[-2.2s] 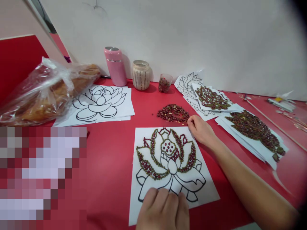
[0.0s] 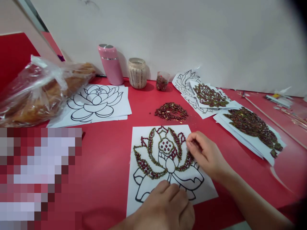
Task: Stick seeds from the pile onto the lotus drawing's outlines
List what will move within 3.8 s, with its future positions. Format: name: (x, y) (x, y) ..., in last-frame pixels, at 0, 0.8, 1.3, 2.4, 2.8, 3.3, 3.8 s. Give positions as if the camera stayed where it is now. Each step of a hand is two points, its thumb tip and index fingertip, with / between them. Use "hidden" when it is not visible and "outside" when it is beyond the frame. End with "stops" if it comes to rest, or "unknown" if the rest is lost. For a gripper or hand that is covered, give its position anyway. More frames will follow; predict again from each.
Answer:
small red seed: (187, 141) (170, 157) (177, 148) (168, 133) (165, 154) stops
left hand: (185, 204)/(185, 215) (182, 200)/(182, 211) (181, 199)/(183, 213) (168, 162)/(174, 171) (179, 201)/(178, 208) (177, 201)/(175, 209) (175, 199)/(177, 205)
right hand: (188, 144)/(188, 147) (174, 157)/(174, 163) (181, 152)/(179, 150) (173, 139)/(168, 139) (169, 156)/(166, 158) (169, 156)/(165, 157) (170, 157)/(168, 160)

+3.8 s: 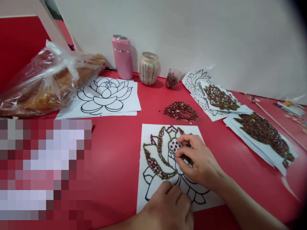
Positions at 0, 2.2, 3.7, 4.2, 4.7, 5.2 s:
small red seed: hidden (188, 111) (174, 153) hidden hidden hidden
left hand: (186, 201)/(188, 207) (186, 190)/(183, 207) (186, 198)/(184, 210) (187, 200)/(186, 208) (185, 196)/(184, 209) (189, 191)/(184, 206)
right hand: (181, 157)/(178, 160) (190, 112)/(189, 115) (178, 154)/(177, 157) (180, 152)/(178, 145) (176, 153)/(174, 147) (193, 114)/(190, 112)

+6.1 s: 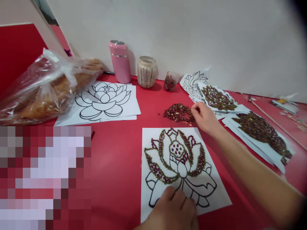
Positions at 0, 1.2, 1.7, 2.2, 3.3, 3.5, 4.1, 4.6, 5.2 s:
small red seed: (192, 108) (173, 156) hidden hidden hidden hidden hidden hidden hidden
small red seed: hidden hidden hidden hidden hidden hidden hidden (184, 109) (177, 137)
left hand: (193, 203)/(190, 213) (192, 204)/(189, 216) (193, 201)/(190, 214) (192, 200)/(189, 213) (191, 198)/(189, 211) (191, 197)/(188, 212) (193, 194)/(186, 213) (194, 203)/(193, 209) (191, 202)/(191, 209)
right hand: (193, 110)/(191, 112) (178, 155)/(176, 159) (182, 151)/(179, 147) (176, 155)/(174, 148) (177, 154)/(175, 146) (177, 154)/(176, 146) (190, 112)/(188, 113) (187, 112)/(186, 114) (183, 139)/(180, 141)

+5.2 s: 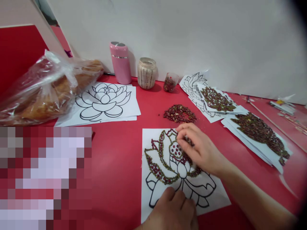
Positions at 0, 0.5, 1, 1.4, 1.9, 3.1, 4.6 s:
small red seed: (177, 138) (171, 154) (171, 153) hidden hidden hidden hidden
small red seed: hidden hidden hidden hidden hidden (184, 112) (191, 146)
left hand: (191, 202)/(191, 210) (191, 201)/(189, 216) (190, 200)/(189, 216) (192, 201)/(191, 211) (193, 202)/(189, 215) (194, 199)/(188, 211) (192, 206)/(194, 208)
right hand: (183, 140)/(180, 142) (175, 155)/(173, 158) (175, 155)/(173, 157) (180, 149)/(178, 146) (174, 153)/(172, 146) (186, 114)/(185, 115) (195, 147)/(193, 149)

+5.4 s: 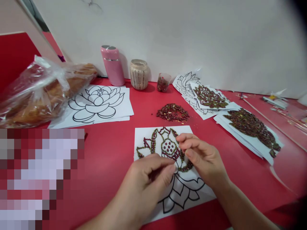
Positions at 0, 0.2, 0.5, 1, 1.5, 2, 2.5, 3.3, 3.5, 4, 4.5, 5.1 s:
small red seed: (184, 151) (180, 158) (175, 159) hidden hidden hidden hidden hidden hidden hidden hidden hidden
small red seed: hidden hidden hidden hidden (177, 113) (181, 121) (170, 160) (171, 157) (171, 158) (170, 159) hidden hidden
left hand: (174, 167)/(179, 174) (179, 158)/(182, 177) (175, 159)/(177, 174) (143, 147)/(143, 154) (142, 148)/(142, 155) (144, 151)/(145, 156) (145, 151)/(147, 155) (146, 152)/(147, 156) stops
right hand: (187, 150)/(183, 149) (182, 159)/(177, 158) (176, 162)/(171, 159) (185, 118)/(183, 116) (179, 115)/(179, 117) (184, 121)/(183, 124) (175, 160)/(172, 162) (176, 158)/(174, 161) (176, 158)/(174, 162) (174, 159)/(173, 161) (177, 155)/(176, 152) (174, 157)/(172, 151)

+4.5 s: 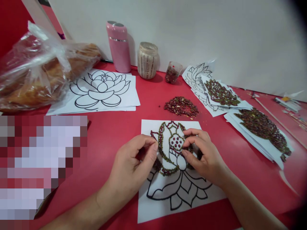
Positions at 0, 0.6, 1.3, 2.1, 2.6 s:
small red seed: hidden hidden (190, 104) (181, 155) (177, 154)
right hand: (185, 151)/(185, 148) (182, 152)/(181, 146) (191, 106)/(190, 107) (185, 156)/(184, 159) (181, 156)/(180, 159)

